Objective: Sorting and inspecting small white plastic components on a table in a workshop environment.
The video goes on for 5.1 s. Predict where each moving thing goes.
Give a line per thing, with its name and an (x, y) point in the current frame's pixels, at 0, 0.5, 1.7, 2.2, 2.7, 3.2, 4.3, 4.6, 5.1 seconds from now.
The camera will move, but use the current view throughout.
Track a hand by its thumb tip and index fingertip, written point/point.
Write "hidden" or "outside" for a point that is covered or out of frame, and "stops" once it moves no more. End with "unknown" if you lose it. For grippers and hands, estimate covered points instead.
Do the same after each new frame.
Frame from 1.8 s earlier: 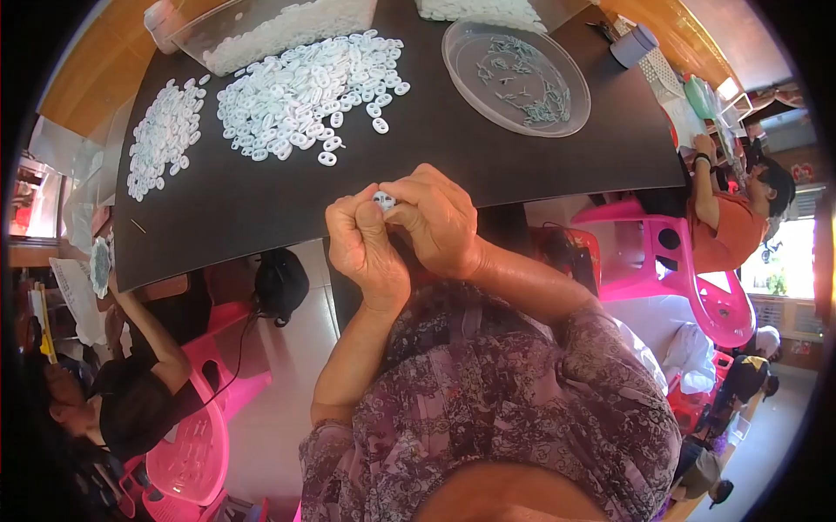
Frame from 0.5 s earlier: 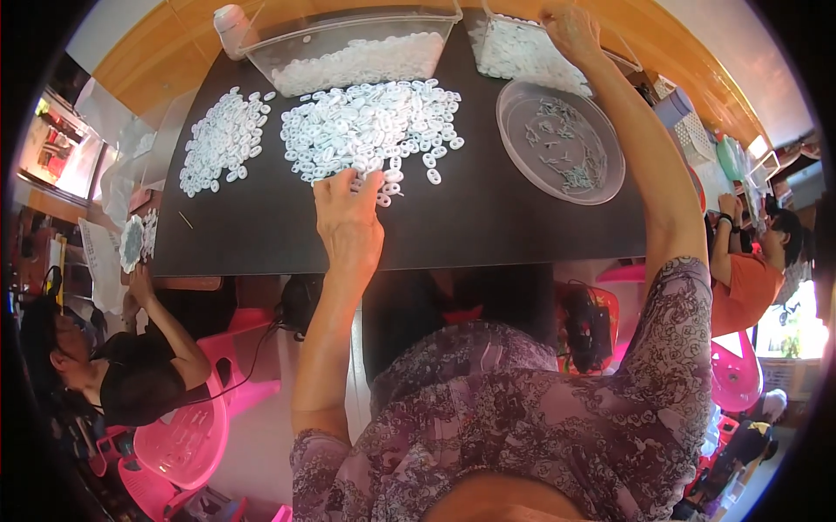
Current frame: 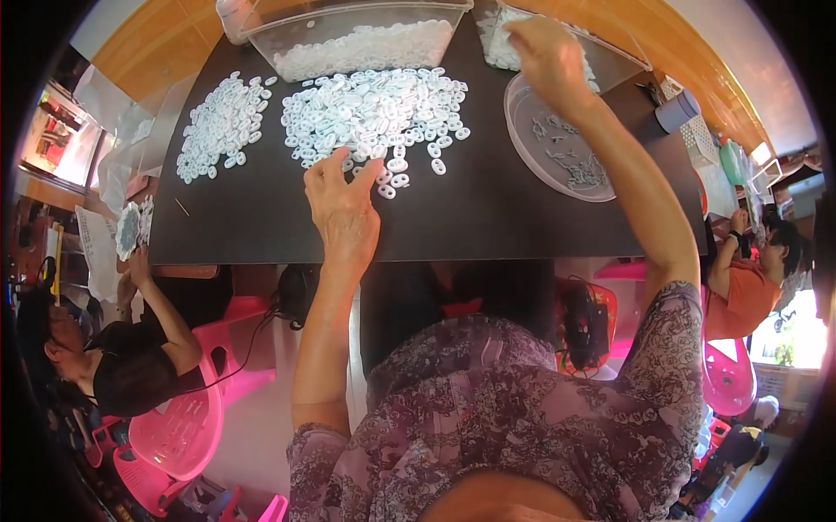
small bunch of white oval plastic pieces: hidden (377, 182) (386, 177) (368, 183) (362, 194) (362, 194) (359, 199) (350, 197) (342, 195)
left hand: (358, 190)/(374, 163) (329, 191)/(324, 169) (427, 218)/(421, 172) (401, 224)/(396, 182) (293, 152)/(281, 130) (305, 153)/(308, 131) (374, 231)/(370, 188) (388, 239)/(385, 196) (394, 232)/(396, 193)
right hand: (514, 37)/(508, 26) (402, 157)/(374, 150) (465, 172)/(458, 165) (435, 177)/(427, 171) (426, 181)/(418, 175) (423, 184)/(417, 176) (319, 149)/(315, 144) (307, 150)/(304, 152) (307, 152)/(312, 148)

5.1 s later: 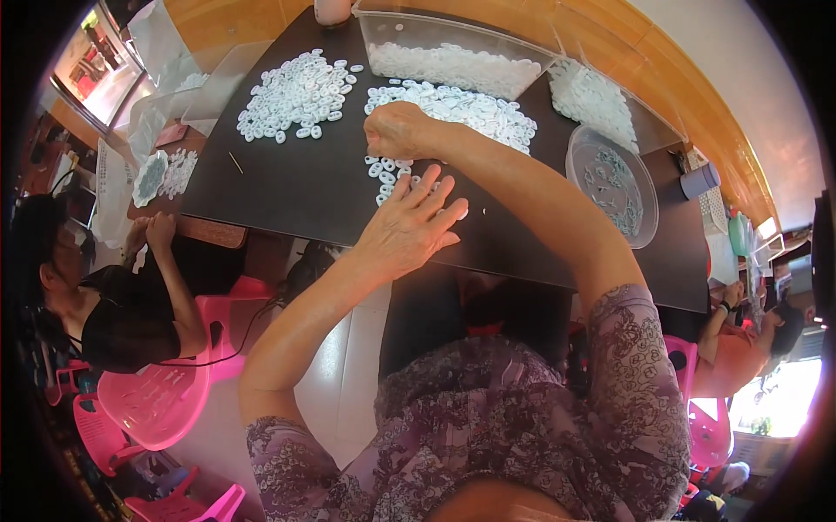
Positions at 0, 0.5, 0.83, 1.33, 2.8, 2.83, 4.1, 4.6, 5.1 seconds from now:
small bunch of white oval plastic pieces: (413, 194) (412, 192) (403, 185) (377, 181) (370, 179) stops
white plastic cord lock insert: hidden hidden hidden hidden (466, 222) (468, 221) (493, 230) stops
left hand: (451, 241)/(464, 205) (451, 242)/(461, 207) (433, 227)/(444, 199) (400, 218)/(411, 196) (462, 213)/(459, 203) (463, 213)/(460, 203) (495, 226)/(492, 223) (497, 233)/(495, 229) unknown
right hand: (378, 147)/(383, 144) (373, 155)/(375, 150) (377, 137)/(383, 132) (399, 131)/(407, 128) (485, 230)/(481, 220) (487, 230)/(483, 219) (604, 188)/(602, 183) (599, 188)/(599, 187) (598, 190)/(599, 184)

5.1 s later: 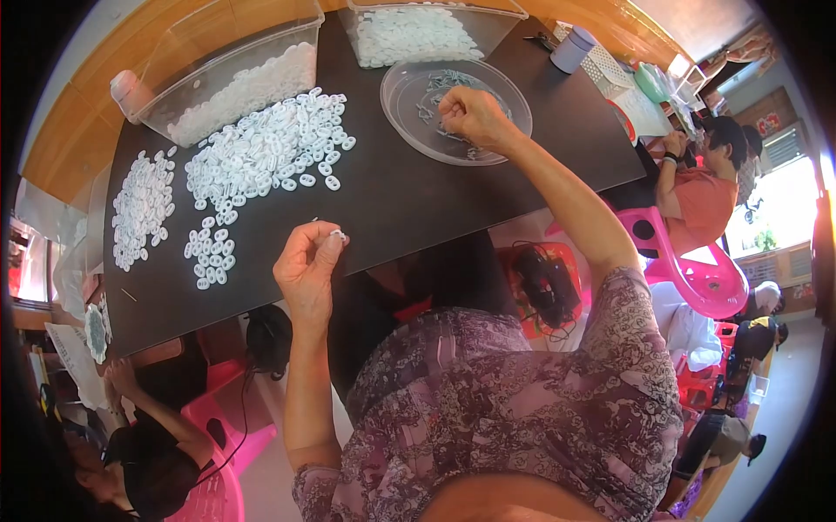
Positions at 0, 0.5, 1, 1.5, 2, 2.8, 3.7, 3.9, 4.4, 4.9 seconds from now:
right hand: (448, 118)/(447, 111) (441, 118)/(439, 113) (435, 126)/(437, 122) (436, 122)/(436, 119) (439, 123)/(436, 115) (443, 128)/(448, 127) (461, 115)/(458, 114) (455, 121)/(457, 118) (429, 122)/(431, 123) (419, 121)/(420, 117)

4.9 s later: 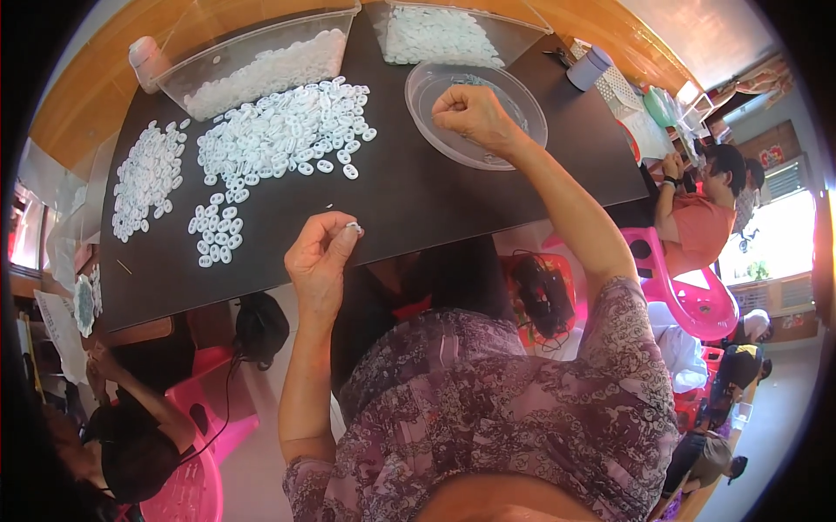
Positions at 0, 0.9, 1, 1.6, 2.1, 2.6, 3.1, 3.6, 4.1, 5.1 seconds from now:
white plastic cord lock insert: (354, 227) hidden hidden hidden hidden (316, 254) (328, 234) (330, 238) (337, 244) (335, 247)
tiny metal spring: hidden hidden hidden (328, 195) (324, 201) (330, 212) (337, 223) (344, 237) (346, 243) (344, 244)
left hand: (353, 227)/(352, 221) (338, 237)/(333, 233) (338, 237)/(333, 234) (340, 236)/(333, 233) (338, 238)/(333, 235) (315, 257)/(313, 252) (330, 237)/(330, 233) (323, 237)/(327, 236) (334, 242)/(337, 241) (337, 246)/(338, 245)
right hand: (440, 121)/(440, 117) (338, 159)/(330, 150) (339, 164)/(332, 160) (334, 175)/(329, 175) (329, 196)/(330, 192) (378, 248)/(382, 247) (351, 245)/(353, 241) (357, 232)/(358, 231) (354, 233)/(354, 238) (351, 238)/(353, 240)

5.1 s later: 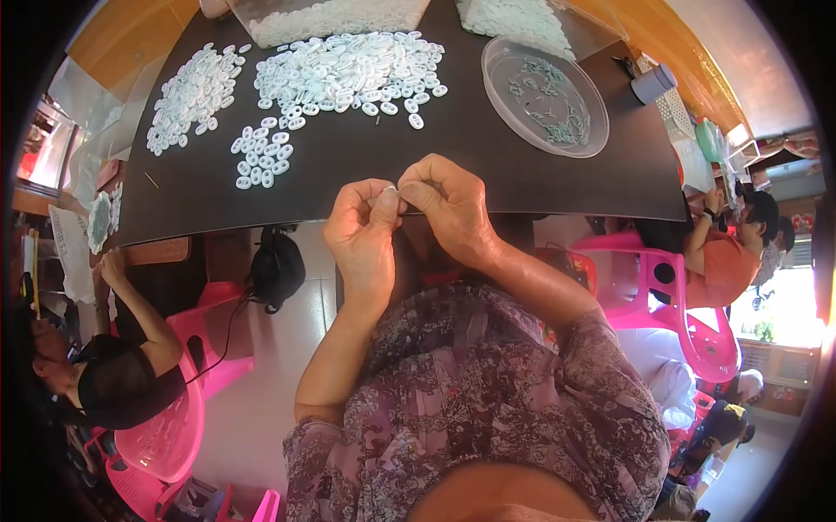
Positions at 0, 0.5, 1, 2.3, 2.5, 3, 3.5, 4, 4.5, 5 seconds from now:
white plastic cord lock insert: (391, 191) (385, 187) (380, 182) (376, 170) (376, 172) (372, 164) (395, 171) (388, 175) (391, 174) (394, 179)
white oval two-hole plastic shell: (415, 120) (415, 120) (415, 120) (422, 130) (422, 131) (412, 151) (404, 160) (409, 174) stops
tiny metal spring: (397, 192) (392, 189) (386, 186) (384, 168) (383, 169) (380, 162) (388, 168) (395, 173) (399, 171) (403, 177)
left hand: (393, 190)/(393, 189) (386, 186)/(389, 184) (375, 180)/(380, 178) (372, 168)/(374, 167) (370, 169)/(374, 167) (370, 163)/(372, 161) (390, 168)/(391, 165) (380, 172)/(383, 169) (385, 171)/(387, 168) (393, 181)/(391, 167)
right hand: (407, 185)/(409, 189) (401, 184)/(403, 187) (397, 178)/(394, 182) (424, 133)/(430, 123) (429, 134)/(431, 125) (419, 155)/(428, 147) (411, 165)/(410, 152) (416, 173)/(408, 160) stops

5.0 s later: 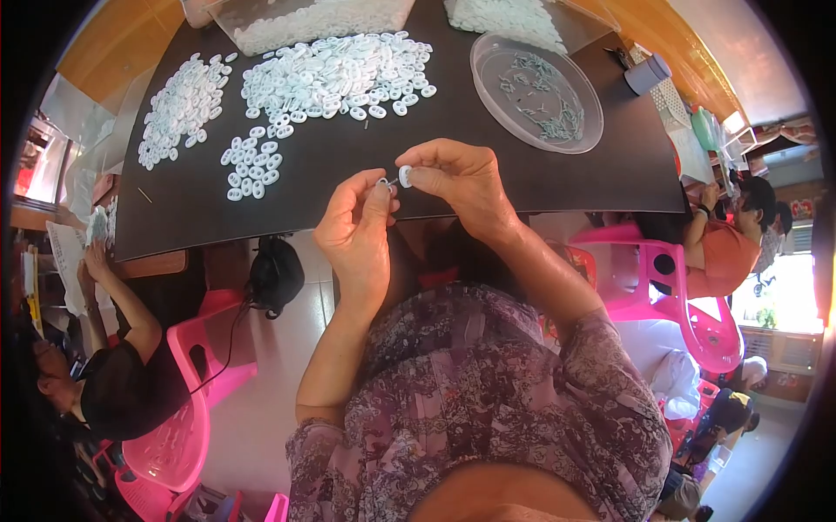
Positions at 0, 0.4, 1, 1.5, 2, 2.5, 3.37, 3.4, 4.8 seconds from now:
white plastic cord lock insert: (384, 184) (385, 187) (387, 188) (396, 183) (397, 185) (393, 187) (397, 192) (398, 192) (394, 201)
white oval two-hole plastic shell: (405, 176) (398, 180) (392, 183) (400, 180) (401, 181) (396, 183) (402, 188) (402, 188) (399, 197)
right hand: (412, 175)/(402, 164) (406, 180)/(396, 169) (400, 181)/(394, 173) (410, 189)/(400, 172) (418, 187)/(410, 167) (409, 193)/(408, 173) (406, 202)/(412, 180) (407, 203)/(412, 180) (398, 215)/(403, 185)

